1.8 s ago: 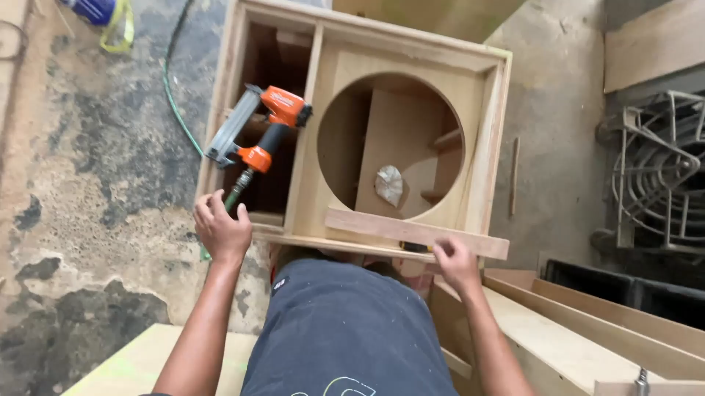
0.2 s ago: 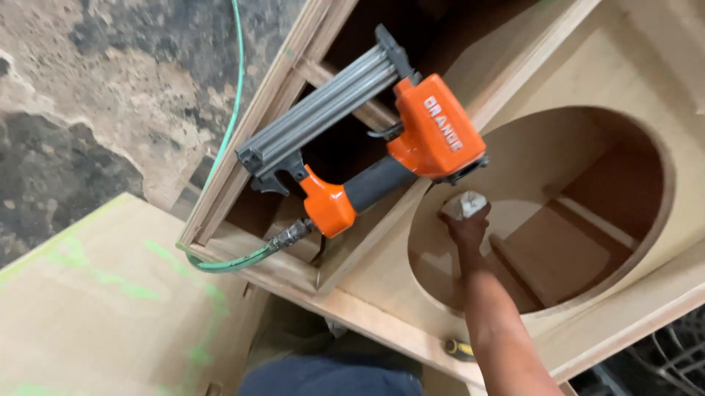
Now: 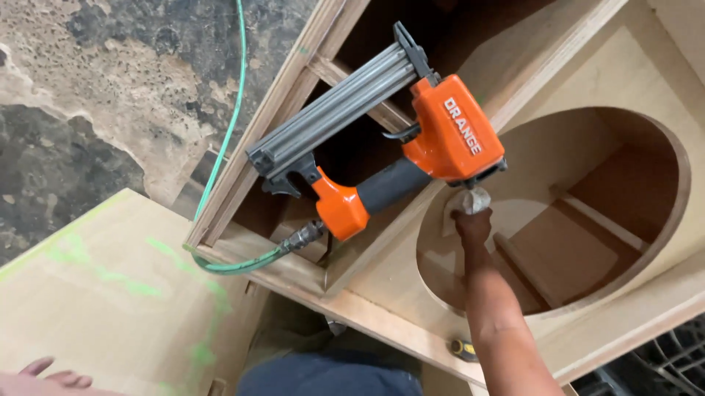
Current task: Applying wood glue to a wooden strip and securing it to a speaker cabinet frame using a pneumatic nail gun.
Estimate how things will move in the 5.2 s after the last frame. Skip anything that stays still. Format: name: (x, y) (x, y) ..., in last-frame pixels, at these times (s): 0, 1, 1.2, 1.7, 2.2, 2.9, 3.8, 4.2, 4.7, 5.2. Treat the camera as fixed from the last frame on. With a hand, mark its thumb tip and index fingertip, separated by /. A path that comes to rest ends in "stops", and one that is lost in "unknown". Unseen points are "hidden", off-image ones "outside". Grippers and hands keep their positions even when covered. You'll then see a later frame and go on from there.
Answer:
long plywood strip: (28, 388) outside outside outside outside outside outside outside outside outside
white plastic glue bag: (469, 204) outside outside outside outside outside outside outside outside outside
left hand: outside/(56, 354) outside outside outside outside outside outside outside outside outside
right hand: (451, 213)/(475, 205) outside outside outside outside outside outside outside outside outside

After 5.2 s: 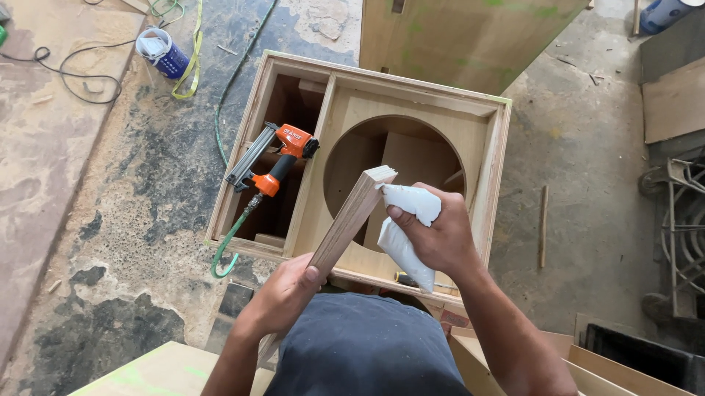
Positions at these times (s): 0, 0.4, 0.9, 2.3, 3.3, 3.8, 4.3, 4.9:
long plywood strip: (324, 253) (326, 249) (327, 245) (341, 229) (326, 222) (309, 205) (320, 197) (348, 207)
white plastic glue bag: (408, 231) (411, 228) (392, 237) (375, 279) (369, 297) (395, 363) (407, 341) (396, 277)
left hand: (314, 266)/(314, 289) (314, 264)/(316, 286) (316, 260)/(320, 280) (327, 250)/(362, 245) (302, 248)/(356, 229) (288, 232)/(339, 216) (301, 223)/(346, 211) (333, 232)/(372, 218)
right hand: (389, 208)/(395, 211) (397, 200)/(408, 214) (375, 212)/(388, 230) (359, 248)/(367, 274) (353, 267)/(366, 291) (409, 345)/(375, 321) (386, 329)/(394, 317) (375, 264)/(394, 279)

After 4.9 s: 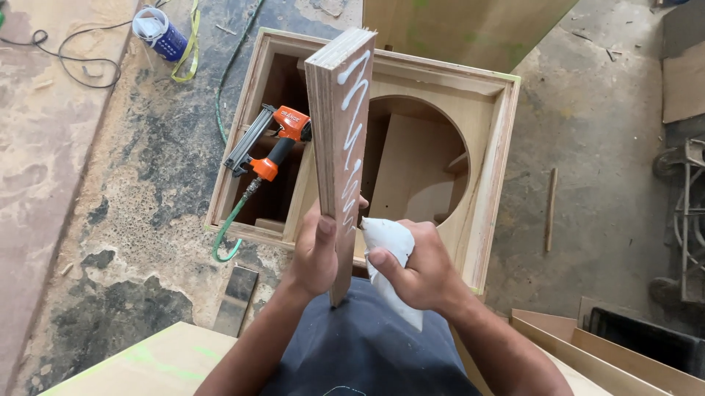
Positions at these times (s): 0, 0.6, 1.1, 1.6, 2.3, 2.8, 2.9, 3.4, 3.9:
long plywood strip: (342, 192) (355, 194) (345, 194) (326, 189) (252, 178) (199, 179) (184, 174) (153, 175) (138, 181)
white plastic glue bag: (391, 264) (397, 246) (383, 259) (368, 279) (372, 298) (384, 299) (390, 295) (402, 304) (419, 287)
left hand: (325, 218)/(368, 203) (346, 222)/(391, 194) (330, 221)/(375, 208) (298, 219)/(351, 194) (234, 203)/(281, 160) (154, 204)/(243, 171) (142, 204)/(234, 171) (104, 204)/(199, 168) (84, 201)/(166, 164)
right hand: (369, 252)/(390, 266) (380, 226)/(397, 251) (363, 241)/(383, 261) (347, 263)/(371, 279) (346, 281)/(370, 299) (363, 286)/(387, 299) (367, 280)/(397, 295) (379, 289)/(407, 303) (404, 258)/(421, 278)

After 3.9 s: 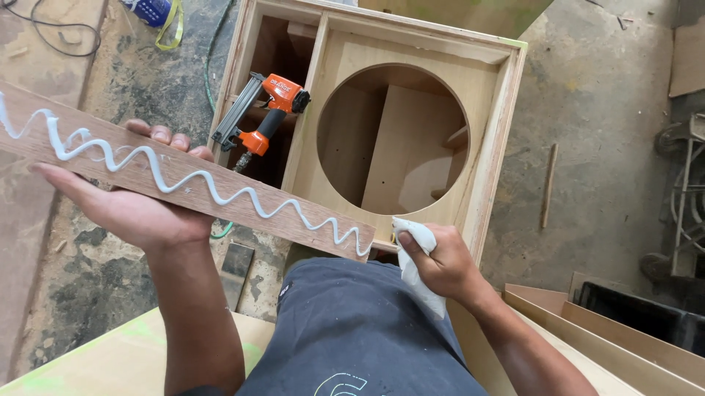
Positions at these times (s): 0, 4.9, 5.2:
long plywood strip: (108, 152) (162, 178) (196, 179)
white plastic glue bag: (416, 264) (286, 251) (321, 245)
left hand: (45, 174)/(140, 133) (146, 139)/(181, 164) (168, 198)/(206, 190)
right hand: (401, 235)/(419, 255) (292, 219)/(265, 265) (305, 251)/(316, 233)

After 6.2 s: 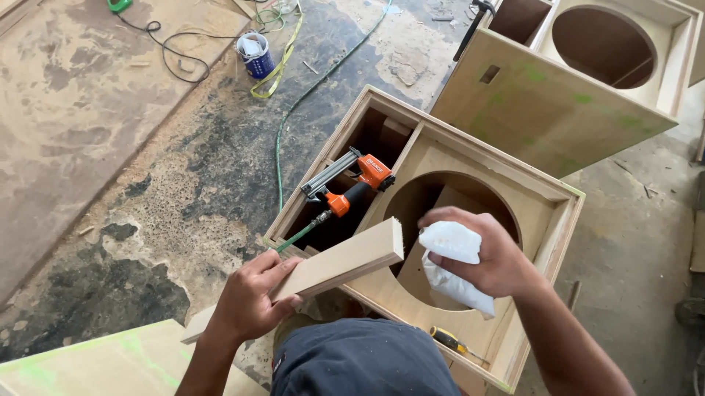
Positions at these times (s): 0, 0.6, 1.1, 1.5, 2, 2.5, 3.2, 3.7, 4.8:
long plywood strip: (308, 277) (329, 289) (336, 297) (338, 298) (311, 231) (262, 201) (202, 213) (242, 199) (252, 224)
white plastic glue bag: (452, 262) (481, 281) (490, 282) (489, 262) (465, 256) (439, 251) (414, 276) (397, 261) (342, 206)
left hand: (300, 300)/(302, 258) (321, 316)/(321, 268) (328, 324)/(326, 272) (325, 327)/(328, 274) (285, 255)/(329, 246) (230, 196)/(305, 200) (135, 181)/(192, 162) (205, 175)/(253, 175) (224, 209)/(269, 223)
right hand: (428, 261)/(421, 228) (451, 303)/(459, 271) (462, 297)/(470, 274) (460, 267)/(464, 254) (448, 235)/(449, 240) (425, 224)/(429, 235) (402, 251)/(406, 264) (377, 237)/(390, 251) (322, 181)/(328, 187)

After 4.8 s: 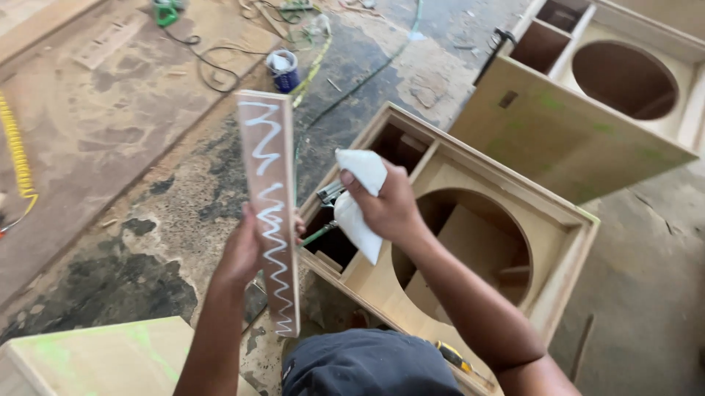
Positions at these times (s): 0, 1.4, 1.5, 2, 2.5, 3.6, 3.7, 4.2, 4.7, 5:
long plywood strip: (272, 215) (331, 226) (331, 219) (338, 188) (309, 173) (197, 176) (182, 175) (125, 252) (143, 284) (175, 294)
white plastic glue bag: (359, 200) (392, 214) (389, 219) (377, 246) (367, 275) (373, 304) (374, 303) (413, 275) (424, 283) (464, 284)
left hand: (249, 198)/(287, 216) (302, 215)/(338, 227) (304, 212)/(338, 228) (310, 173)/(347, 196) (275, 152)/(322, 160) (141, 155)/(190, 138) (123, 163)/(172, 140) (63, 249)/(89, 223) (64, 286)/(97, 255) (116, 268)/(132, 275)
right hand: (342, 175)/(347, 182) (380, 179)/(388, 201) (380, 188)/(386, 206) (359, 221)/(363, 230) (344, 262)/(361, 264) (364, 301)/(363, 303) (360, 301)/(367, 303) (419, 250)/(417, 257) (439, 263)/(433, 271) (478, 272)/(479, 279)

